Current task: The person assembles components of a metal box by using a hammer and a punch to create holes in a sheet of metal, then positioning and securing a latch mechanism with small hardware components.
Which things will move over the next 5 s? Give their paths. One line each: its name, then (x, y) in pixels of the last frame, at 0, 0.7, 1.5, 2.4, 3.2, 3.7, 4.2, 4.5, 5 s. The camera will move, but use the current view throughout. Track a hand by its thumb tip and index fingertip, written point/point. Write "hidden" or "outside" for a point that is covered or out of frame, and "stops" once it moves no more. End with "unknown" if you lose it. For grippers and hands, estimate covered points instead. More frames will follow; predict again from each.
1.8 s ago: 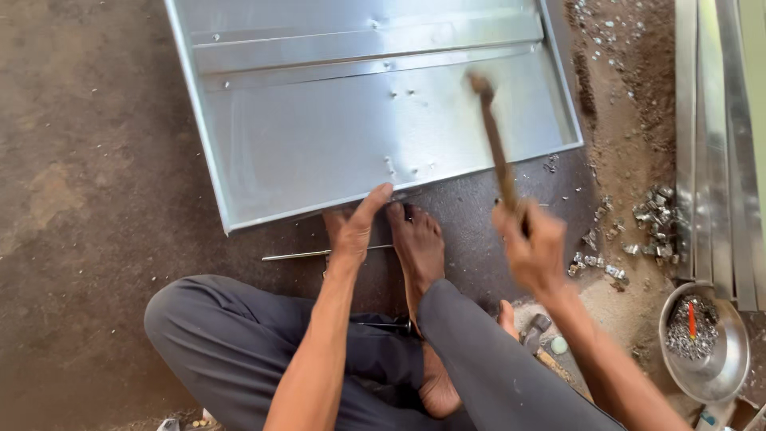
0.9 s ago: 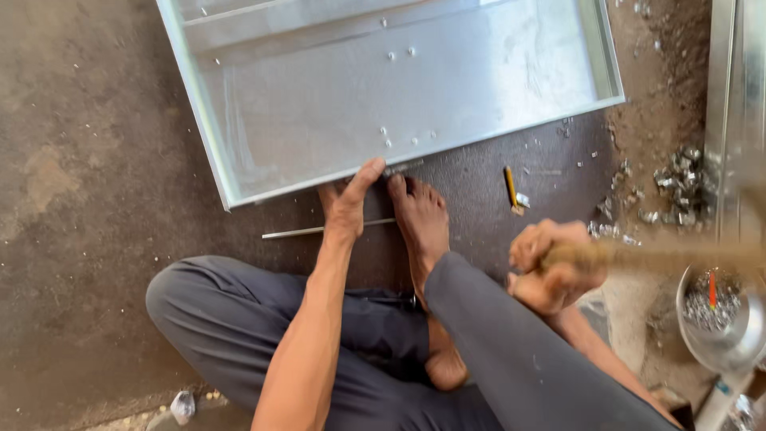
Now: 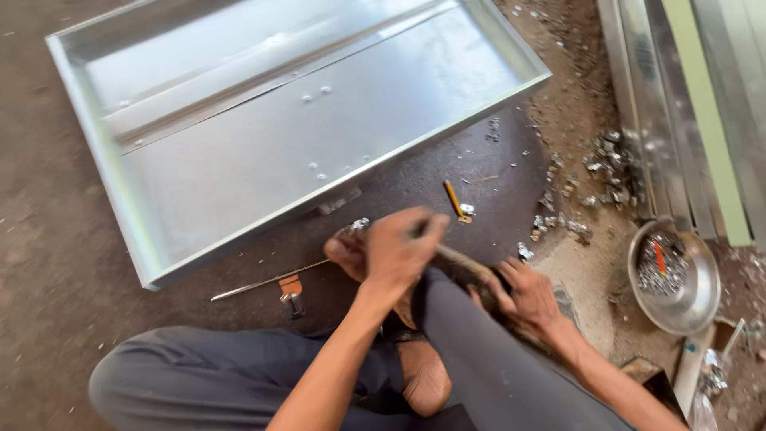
shallow sheet-metal box lid: (293, 96) (293, 96) (293, 96) (339, 73) outside (316, 43) (335, 60) (340, 59) (335, 83)
small metal latch piece: (466, 213) (422, 206) (418, 211) (398, 178) outside hidden hidden hidden hidden
left hand: (430, 220)/(426, 219) (426, 216)/(421, 205) (411, 216)/(414, 209) (314, 147)/(334, 119) unknown
right hand: (487, 273)/(496, 261) (511, 157)/(513, 155) (431, 212)/(428, 200) (409, 177)/(403, 157) outside (362, 95)/(359, 105) (379, 162)/(387, 165) (378, 156)/(384, 159) (436, 194)/(453, 183)

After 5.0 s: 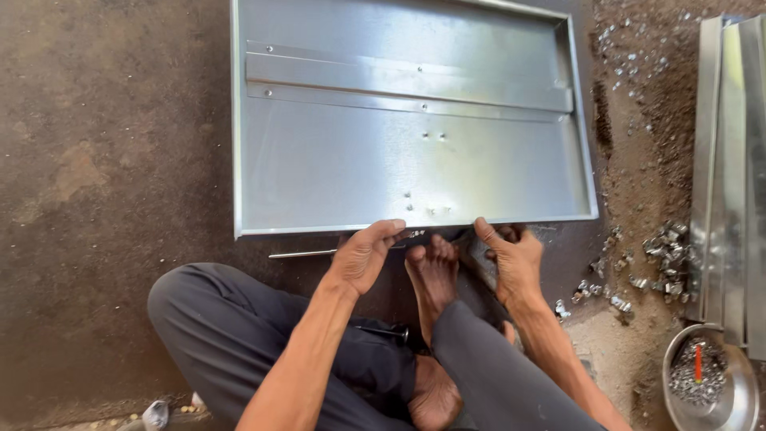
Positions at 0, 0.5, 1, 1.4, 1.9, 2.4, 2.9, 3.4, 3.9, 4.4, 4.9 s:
shallow sheet-metal box lid: (413, 110) (404, 113) (395, 118) (413, 112) (405, 108) (405, 113) (405, 115) (429, 90) (417, 92) stops
wooden-handled hammer: hidden (499, 283) (519, 289) (466, 259) (441, 235) (581, 278) (456, 258) (470, 258) (470, 258) (470, 258) (497, 258)
rectangular steel anvil block: hidden hidden hidden hidden hidden hidden hidden (434, 204) (386, 217) stops
left hand: (394, 225)/(395, 223) (395, 238)/(397, 228) (395, 235)/(396, 225) (381, 232)/(381, 218) (380, 227)/(378, 222) (378, 226)/(377, 221) (377, 231)/(377, 224) (380, 164)/(388, 168) (376, 181)/(373, 190) (269, 145)/(229, 145) (306, 179)/(277, 171)
right hand: (479, 223)/(495, 217) (514, 318)/(524, 307) (532, 336)/(538, 310) (484, 297)/(484, 283) (466, 271)/(467, 282) (477, 280)/(483, 285) (481, 294)/(485, 300) (420, 215)/(433, 192) (420, 209)/(431, 181) (471, 251)/(485, 222) (514, 304)/(511, 290)

